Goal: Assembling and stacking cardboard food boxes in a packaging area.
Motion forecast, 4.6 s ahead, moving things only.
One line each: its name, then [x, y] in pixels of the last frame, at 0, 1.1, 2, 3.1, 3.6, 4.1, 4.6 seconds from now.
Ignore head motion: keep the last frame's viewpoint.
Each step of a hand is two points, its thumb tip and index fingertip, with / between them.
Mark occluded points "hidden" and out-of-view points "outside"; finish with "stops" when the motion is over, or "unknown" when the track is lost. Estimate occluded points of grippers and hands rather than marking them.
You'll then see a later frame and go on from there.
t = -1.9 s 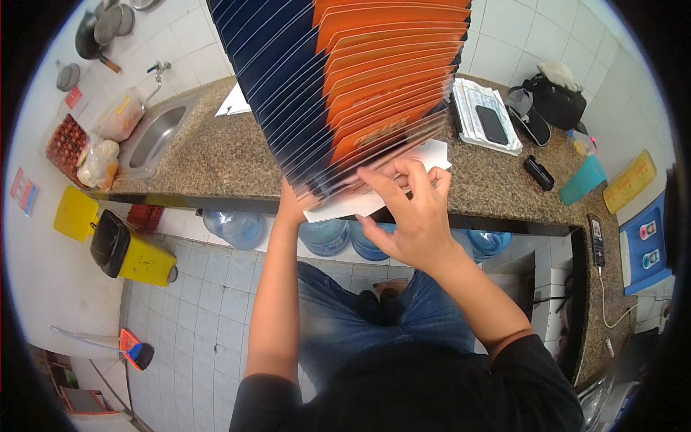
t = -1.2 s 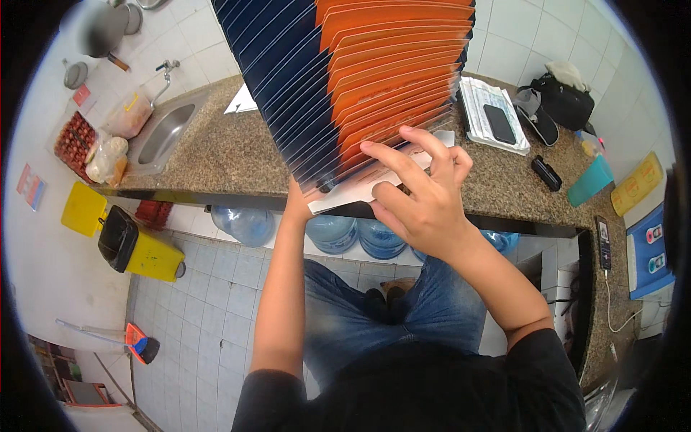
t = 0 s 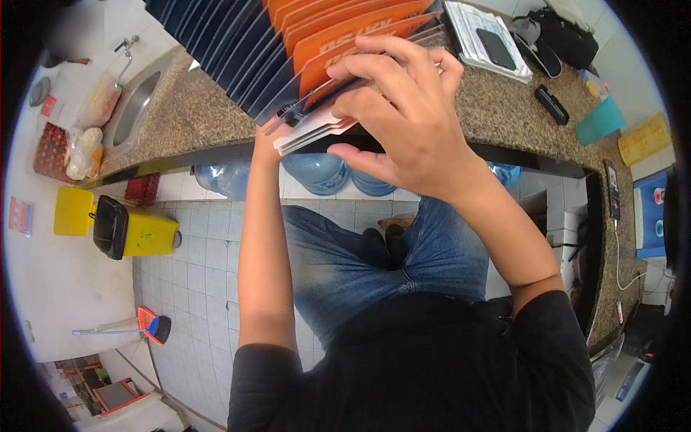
tall stack of nested blue and orange food boxes: [302, 54] [322, 14] outside outside outside outside outside
left hand: [316, 119]/[307, 96] [323, 124]/[303, 93] [315, 115]/[306, 94] [286, 96]/[303, 85] [272, 91]/[303, 80] [305, 98]/[307, 80] [322, 116]/[306, 86]
right hand: [349, 148]/[348, 116] [336, 152]/[339, 56] [336, 135]/[349, 95] [316, 96]/[343, 45] [303, 64]/outside [307, 51]/outside [296, 9]/outside

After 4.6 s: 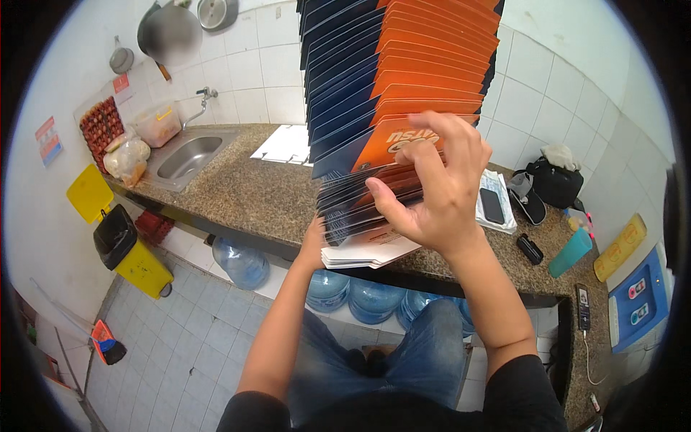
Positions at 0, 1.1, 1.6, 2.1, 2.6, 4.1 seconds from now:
tall stack of nested blue and orange food boxes: [391, 124] [386, 111] [386, 107] stops
right hand: [378, 183]/[406, 153] [379, 138]/[413, 108] [376, 116]/[406, 64] [384, 102]/[419, 69] [377, 83]/[411, 32] [368, 35]/outside

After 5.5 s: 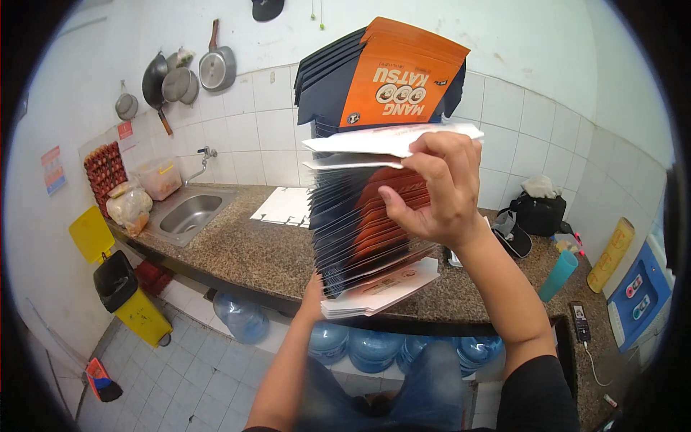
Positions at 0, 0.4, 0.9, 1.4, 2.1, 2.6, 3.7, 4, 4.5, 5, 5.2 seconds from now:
tall stack of nested blue and orange food boxes: [376, 173] [373, 172] [374, 170] [380, 174] [376, 174] [374, 176] [363, 179] [405, 188] [433, 179] [432, 170] [422, 164]
left hand: [343, 300]/[337, 272] [340, 300]/[336, 278] [342, 299]/[333, 273] [342, 299]/[331, 268] [342, 297]/[335, 273] [342, 299]/[338, 278] [340, 302]/[334, 278] [382, 294]/[335, 256] [417, 285]/[374, 269] [442, 297]/[423, 265] [435, 286]/[426, 253]
right hand: [387, 187]/[409, 164] [355, 128]/[388, 55] [338, 121]/[373, 40] [345, 129]/[368, 56] [342, 150]/[355, 66] [369, 165]/[381, 101] [392, 109]/[422, 39] [431, 283]/[453, 246] [441, 256]/[438, 239] [427, 244]/[472, 205] [425, 225]/[461, 191]

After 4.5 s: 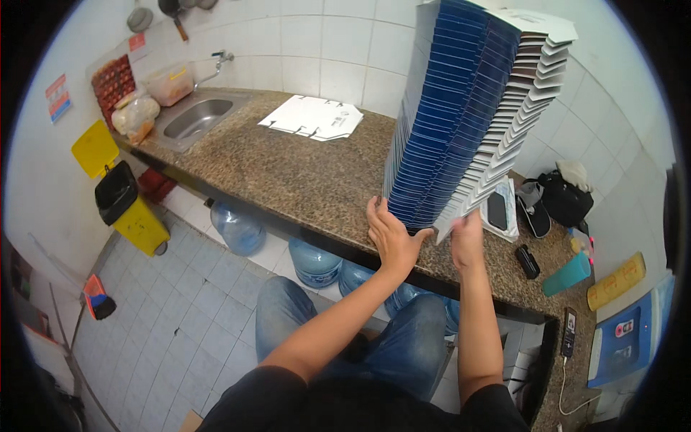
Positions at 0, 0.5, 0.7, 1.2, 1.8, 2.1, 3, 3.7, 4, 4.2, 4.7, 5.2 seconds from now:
tall stack of nested blue and orange food boxes: [470, 119] [473, 108] [462, 99] [448, 94] [442, 133] stops
bunch of flat white cardboard box blanks: [312, 117] [312, 117] [312, 117] [312, 117] [312, 117] [316, 119] [319, 128] stops
left hand: [424, 230]/[382, 200] [446, 250]/[436, 209] [442, 236]/[441, 197] [324, 151]/[313, 136] [326, 138]/[316, 131] [332, 138]/[318, 131] [327, 133]/[328, 133] [338, 153]/[338, 140] [341, 156]/[338, 141] [339, 151]/[336, 143] [331, 139]/[330, 138] [341, 155]/[342, 143]
right hand: [460, 207]/[459, 187] [446, 188]/[504, 162] [447, 167]/[494, 143] [434, 168]/[462, 160] [392, 178]/[398, 168] [388, 182]/[393, 172] [384, 185]/[388, 181] stops

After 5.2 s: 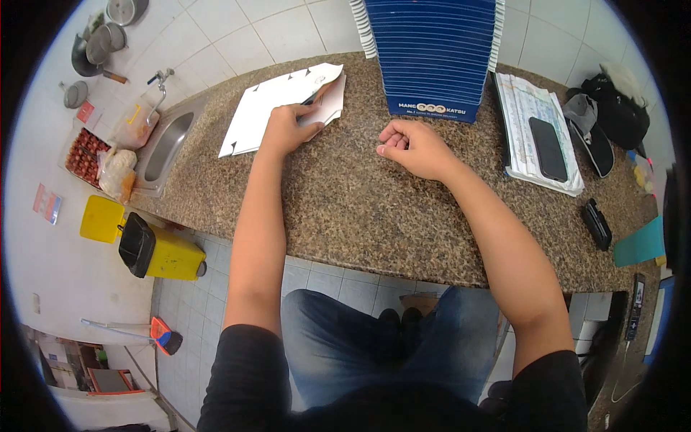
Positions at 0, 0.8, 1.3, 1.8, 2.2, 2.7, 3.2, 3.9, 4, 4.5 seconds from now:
bunch of flat white cardboard box blanks: [279, 106] [275, 107] [276, 105] [275, 104] [276, 103] [275, 102] [241, 89] [280, 268] [266, 244] [355, 155]
left hand: [317, 125]/[314, 109] [305, 104]/[301, 104] [307, 110]/[295, 115] [308, 108]/[310, 100] [314, 118]/[309, 105] [302, 105]/[296, 106] [212, 136]/[206, 134] [258, 303]/[247, 280] [250, 301]/[237, 270] [273, 201]/[261, 165]
right hand: [379, 152]/[386, 143] [378, 152]/[386, 144] [378, 153]/[385, 144] [377, 154]/[384, 145] [376, 153]/[385, 145] [377, 154]/[385, 145] [381, 135]/[388, 134] [358, 212]/[380, 161] [375, 187]/[397, 130] [480, 141]/[482, 98]

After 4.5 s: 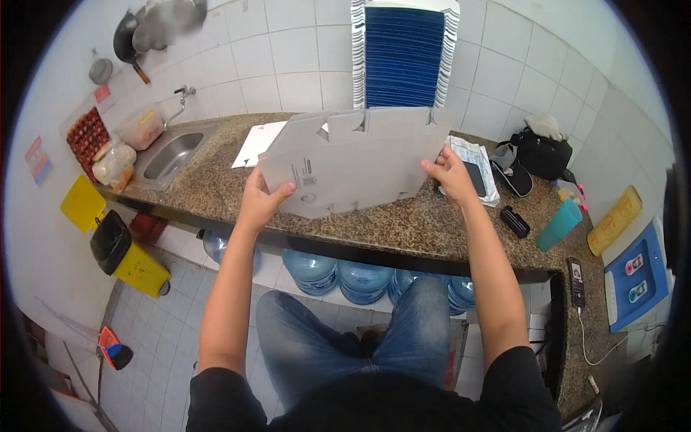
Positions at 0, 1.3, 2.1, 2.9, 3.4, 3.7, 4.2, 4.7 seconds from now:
bunch of flat white cardboard box blanks: [351, 162] [316, 288] [311, 315] [284, 344] [288, 360] [241, 280] [292, 347] [290, 342]
left hand: [296, 183]/[288, 164] [273, 336]/[271, 317] [281, 305]/[279, 300] [271, 320]/[266, 299] [281, 329]/[263, 321] [203, 295]/[191, 285] [255, 330]/[258, 333] [250, 341]/[239, 335]
right hand: [420, 162]/[424, 143] [374, 257]/[360, 262] [307, 270]/[284, 286] [278, 311]/[262, 302] [297, 322]/[288, 297] [279, 305]/[278, 279] [277, 346]/[264, 329] [281, 348]/[264, 313]

